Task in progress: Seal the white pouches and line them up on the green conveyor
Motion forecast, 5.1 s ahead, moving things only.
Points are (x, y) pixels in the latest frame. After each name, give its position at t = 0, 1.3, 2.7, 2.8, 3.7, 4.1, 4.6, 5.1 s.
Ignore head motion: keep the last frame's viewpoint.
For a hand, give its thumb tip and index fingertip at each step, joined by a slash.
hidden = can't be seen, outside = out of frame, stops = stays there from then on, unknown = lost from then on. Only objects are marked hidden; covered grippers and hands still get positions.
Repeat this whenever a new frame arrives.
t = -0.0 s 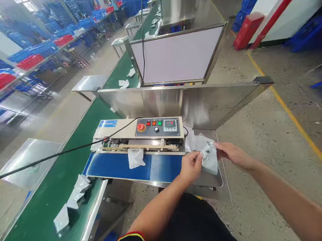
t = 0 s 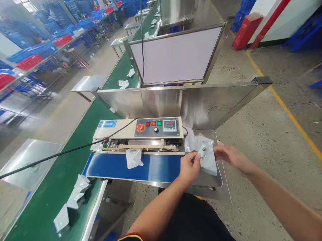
white pouch: (208, 159) (88, 164) (88, 164) (88, 164) hidden hidden hidden hidden
white pouch: hidden (40, 235) outside outside (175, 185) (183, 177) (184, 173) (166, 163)
bunch of white pouches: hidden (57, 206) (73, 217) (72, 226) (159, 169) (195, 146) stops
left hand: (199, 155)/(203, 157) (69, 213)/(77, 206) (49, 240)/(49, 238) (47, 240)/(47, 237) (178, 178)/(175, 169) (181, 167)/(183, 168) (178, 162)/(181, 167) (162, 155)/(164, 159)
right hand: (213, 145)/(213, 158) (93, 218)/(105, 209) (75, 220)/(79, 212) (79, 228)/(78, 228) unknown

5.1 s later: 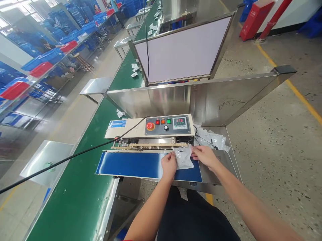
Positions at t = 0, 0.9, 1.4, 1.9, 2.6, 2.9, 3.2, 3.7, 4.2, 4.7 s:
white pouch: (183, 157) (102, 152) (102, 152) (102, 152) (102, 152) (102, 152) hidden hidden hidden hidden
white pouch: hidden (237, 160) (191, 160) (113, 155) (113, 155) (113, 155) (113, 155) (113, 155) hidden hidden
white pouch: hidden hidden hidden hidden (207, 160) (192, 158) (175, 157) (152, 157) stops
white pouch: hidden hidden hidden hidden hidden hidden (223, 143) (226, 148) (235, 158) (197, 158)
left hand: (175, 150)/(177, 154) (202, 154)/(206, 158) (181, 150)/(182, 155) (186, 157)/(186, 153) (199, 153)/(200, 158) (186, 148)/(186, 153) (166, 154)/(165, 154) (193, 156)/(193, 153) (204, 157)/(206, 160) (186, 152)/(188, 157)
right hand: (193, 146)/(194, 150) (216, 155)/(213, 159) (192, 148)/(195, 152) unknown

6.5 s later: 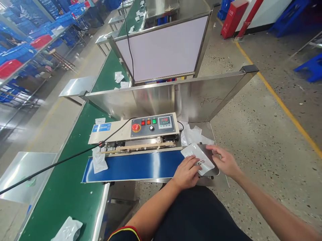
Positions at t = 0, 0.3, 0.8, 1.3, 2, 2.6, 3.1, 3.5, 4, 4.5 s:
white pouch: (198, 159) (195, 155) (193, 160) (168, 158) (132, 161) (132, 161) (132, 161) hidden hidden hidden
white pouch: hidden hidden hidden hidden (194, 133) (194, 168) (184, 163) (159, 177) (106, 211) hidden
white pouch: hidden hidden hidden hidden hidden hidden hidden hidden (60, 222) (63, 205)
bunch of white pouches: hidden hidden hidden hidden hidden hidden hidden hidden (68, 205) (75, 184)
left hand: (196, 173)/(202, 169) (193, 162)/(196, 162) (183, 150)/(185, 155) (160, 153)/(162, 154) (176, 157)/(178, 153) (193, 163)/(193, 159) (178, 151)/(179, 159) (155, 167)/(157, 165) (71, 222)/(78, 219) (70, 202)/(73, 203)
right hand: (209, 152)/(204, 149) (205, 160)/(200, 159) (198, 148)/(198, 150) (181, 143)/(182, 146) (197, 130)/(201, 132) (201, 164)/(200, 161) (191, 153)/(192, 154) (174, 166)/(179, 165) (76, 229)/(83, 215) (75, 189)/(78, 183)

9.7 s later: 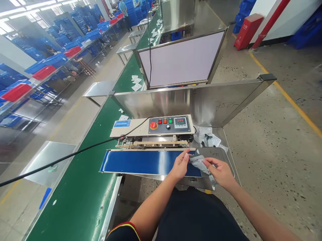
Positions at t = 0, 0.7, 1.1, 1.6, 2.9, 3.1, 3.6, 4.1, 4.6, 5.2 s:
white pouch: (198, 162) (193, 156) (172, 155) (172, 155) (172, 155) hidden hidden hidden hidden hidden
white pouch: (211, 177) (207, 170) (193, 166) (198, 159) (145, 152) (145, 152) (145, 152) (145, 152) hidden hidden
white pouch: hidden hidden hidden hidden (232, 144) (224, 150) (196, 156) (169, 152) (122, 147) (122, 147)
white pouch: hidden hidden hidden hidden hidden hidden hidden hidden (223, 150) (201, 156)
left hand: (188, 153)/(192, 149) (186, 148)/(187, 152) (188, 163)/(186, 158) (193, 154)/(193, 163) (210, 151)/(212, 152) (206, 155)/(209, 158) (189, 148)/(190, 154) (172, 158)/(171, 157) (214, 151)/(214, 143) (190, 150)/(193, 154)
right hand: (203, 159)/(201, 162) (200, 152)/(201, 155) (195, 146)/(195, 152) (206, 154)/(207, 156) (225, 145)/(221, 148) (220, 156)/(217, 157) (201, 149)/(201, 153) unknown

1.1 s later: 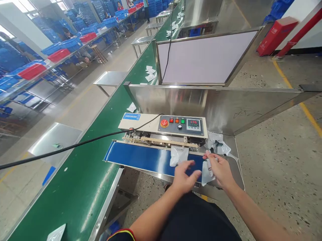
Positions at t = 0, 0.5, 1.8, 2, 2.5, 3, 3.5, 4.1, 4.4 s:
white pouch: (207, 172) (212, 166) (158, 149) (158, 149) (158, 149) (158, 149) hidden hidden hidden
white pouch: hidden hidden (307, 163) (286, 168) (222, 164) (193, 155) (143, 141) stops
white pouch: hidden hidden hidden hidden hidden hidden (241, 160) (210, 162) (190, 158)
left hand: (196, 167)/(194, 162) (202, 158)/(200, 167) (223, 159)/(224, 160) (217, 162)/(219, 166) (197, 151)/(197, 157) (179, 159)/(178, 157) (228, 160)/(228, 151) (198, 154)/(200, 158) (180, 152)/(180, 152)
right hand: (206, 151)/(204, 157) (216, 161)/(215, 163) (243, 155)/(235, 157) (234, 166)/(229, 166) (210, 155)/(209, 158) unknown

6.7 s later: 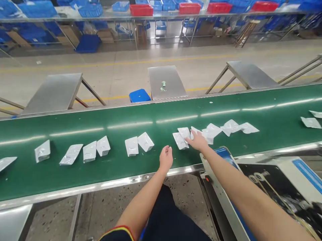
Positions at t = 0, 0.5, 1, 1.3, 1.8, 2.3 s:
bunch of white pouches: (185, 137) (184, 135) (172, 149) (244, 224) outside outside
pair of white pouches: (139, 144) (144, 143) (152, 144) (193, 178) outside outside
left hand: (170, 147)/(169, 146) (149, 145)/(135, 146) (150, 147)/(152, 148) (187, 173)/(178, 180) outside outside
right hand: (186, 140)/(191, 131) (183, 141)/(182, 132) (176, 153)/(172, 145) (239, 218)/(226, 198) outside outside

